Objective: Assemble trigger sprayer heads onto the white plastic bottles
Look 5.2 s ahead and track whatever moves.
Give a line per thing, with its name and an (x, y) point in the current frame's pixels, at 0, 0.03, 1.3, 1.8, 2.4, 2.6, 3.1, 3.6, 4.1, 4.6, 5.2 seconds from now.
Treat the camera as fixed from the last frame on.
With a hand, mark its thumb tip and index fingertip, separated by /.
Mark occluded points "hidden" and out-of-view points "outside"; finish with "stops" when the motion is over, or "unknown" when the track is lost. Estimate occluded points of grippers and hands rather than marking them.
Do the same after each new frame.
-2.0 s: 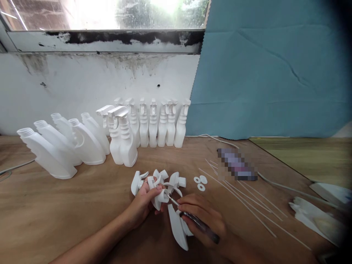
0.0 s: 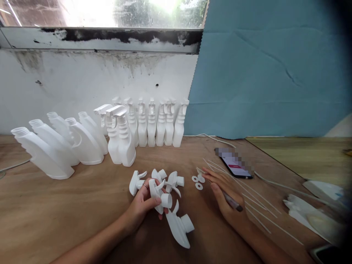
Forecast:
screwdriver: (224, 194) (224, 194) (190, 163) (214, 181) (214, 183) (214, 183) (210, 180) (200, 166) (203, 175) (195, 179) (200, 171)
white trigger sprayer head: (159, 197) (159, 197) (155, 217) stops
white plastic bottle: (126, 145) (126, 145) (126, 145) (126, 145) (126, 146) (129, 147) (155, 157) (176, 158) (174, 159) (176, 157) (163, 178)
white trigger sprayer head: (120, 114) (120, 114) (120, 114) (120, 114) (120, 115) (126, 113) (188, 156) (194, 194) (198, 195) (196, 193) (224, 181)
small white ring washer: (200, 175) (198, 174) (178, 151) (190, 172) stops
left hand: (162, 198)/(159, 185) (162, 199)/(160, 185) (140, 189)/(143, 186) (130, 167)/(123, 164) (131, 165)/(122, 168) (130, 166)/(123, 166) (131, 168)/(129, 164) (133, 169)/(131, 164) (132, 169)/(131, 165) (136, 173)/(137, 172) (153, 203)/(146, 171)
right hand: (212, 185)/(202, 177) (213, 184)/(202, 176) (188, 162)/(184, 158) (210, 177)/(205, 181) (207, 178)/(203, 179) (207, 178)/(202, 178) (206, 175)/(201, 172) (204, 175)/(196, 168) (207, 192)/(193, 180) (202, 197)/(189, 188) (223, 173)/(211, 175)

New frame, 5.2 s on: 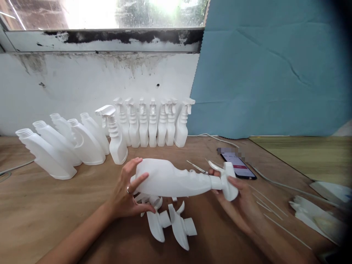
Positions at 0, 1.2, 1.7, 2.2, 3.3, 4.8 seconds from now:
screwdriver: (202, 171) hidden hidden (254, 173) (231, 173) (210, 169)
white plastic bottle: (165, 178) (184, 227) (110, 189) (62, 163) (80, 154) (80, 154)
white trigger sprayer head: (227, 181) (289, 190) (273, 164) (263, 148) (235, 156) (194, 185)
thin plastic dip tube: hidden hidden hidden (238, 206) (260, 212) (253, 210)
left hand: (154, 204)/(148, 171) (146, 195)/(156, 222) unknown

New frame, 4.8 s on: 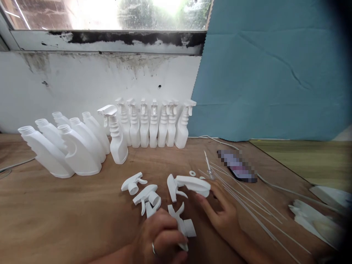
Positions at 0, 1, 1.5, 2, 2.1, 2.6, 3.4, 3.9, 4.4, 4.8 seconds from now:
screwdriver: (210, 171) (207, 214) (197, 220) (194, 232) (198, 232) (207, 225) (178, 231) (178, 229) (227, 217) (213, 209)
white trigger sprayer head: (194, 186) (151, 194) (154, 197) (155, 198) (157, 203) (159, 209) (158, 204) (159, 204) (141, 194) (144, 208)
left hand: (181, 252)/(185, 238) (147, 183)/(153, 196) (154, 189)/(154, 197) (155, 192)/(155, 197) (156, 193)/(156, 197) (162, 200)/(160, 204) (158, 194)/(160, 200) (156, 196)/(160, 202) (139, 187)/(144, 192) (148, 201)/(148, 205)
right hand: (200, 194)/(199, 183) (208, 220)/(201, 207) (200, 221)/(198, 218) (197, 236)/(188, 228) (199, 234)/(187, 225) (208, 219)/(202, 235) (184, 246)/(169, 234) (185, 242)/(171, 234) (217, 202)/(201, 196) (207, 197)/(201, 206)

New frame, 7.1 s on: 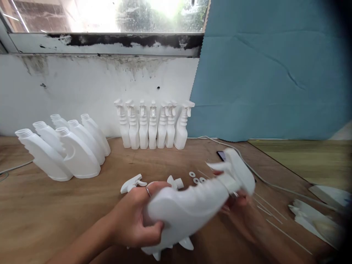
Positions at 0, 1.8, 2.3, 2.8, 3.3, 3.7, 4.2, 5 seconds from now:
screwdriver: (217, 183) (257, 171) (246, 169) (237, 168) (239, 169) (210, 186) (200, 204) (196, 227)
white plastic bottle: (181, 213) hidden hidden hidden (36, 170) stops
white trigger sprayer head: (237, 172) (262, 153) (235, 161) (217, 166) (215, 169) (187, 192) (168, 197) (159, 190)
right hand: (236, 195)/(217, 179) (265, 158)/(254, 159) unknown

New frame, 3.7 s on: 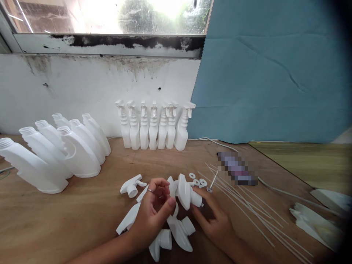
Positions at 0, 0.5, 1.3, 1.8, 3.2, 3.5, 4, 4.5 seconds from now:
screwdriver: (211, 188) (200, 206) (196, 229) (201, 235) (195, 242) (184, 227) (184, 227) (232, 203)
white trigger sprayer head: (187, 194) (168, 198) (159, 191) (160, 195) (160, 198) (161, 197) (162, 198) (160, 192)
left hand: (175, 201)/(171, 190) (174, 198)/(171, 187) (164, 185)/(162, 185) (166, 192)/(161, 189) (165, 189)/(163, 188) (167, 190)/(166, 188) (167, 190)/(166, 189) (162, 185)/(162, 185)
right hand: (194, 204)/(191, 190) (180, 218)/(184, 200) (191, 227)/(182, 215) (193, 227)/(183, 224) (185, 248)/(170, 218) (185, 240)/(170, 225) (185, 240)/(171, 225) (223, 194)/(210, 181)

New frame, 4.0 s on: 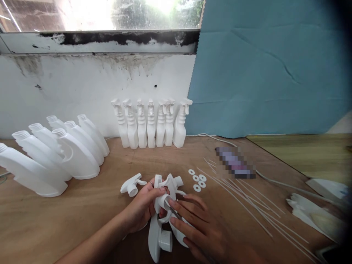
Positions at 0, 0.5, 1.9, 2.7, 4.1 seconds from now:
screwdriver: (184, 223) (230, 197) (233, 188) (227, 184) (226, 183)
small white ring washer: hidden (204, 167) (190, 192) stops
left hand: (167, 188)/(166, 187) (161, 183)/(161, 183) (162, 184)/(162, 184) stops
right hand: (186, 235)/(172, 222) (221, 189)/(208, 177) (228, 173)/(217, 176) (221, 171)/(212, 176) (220, 170)/(213, 177)

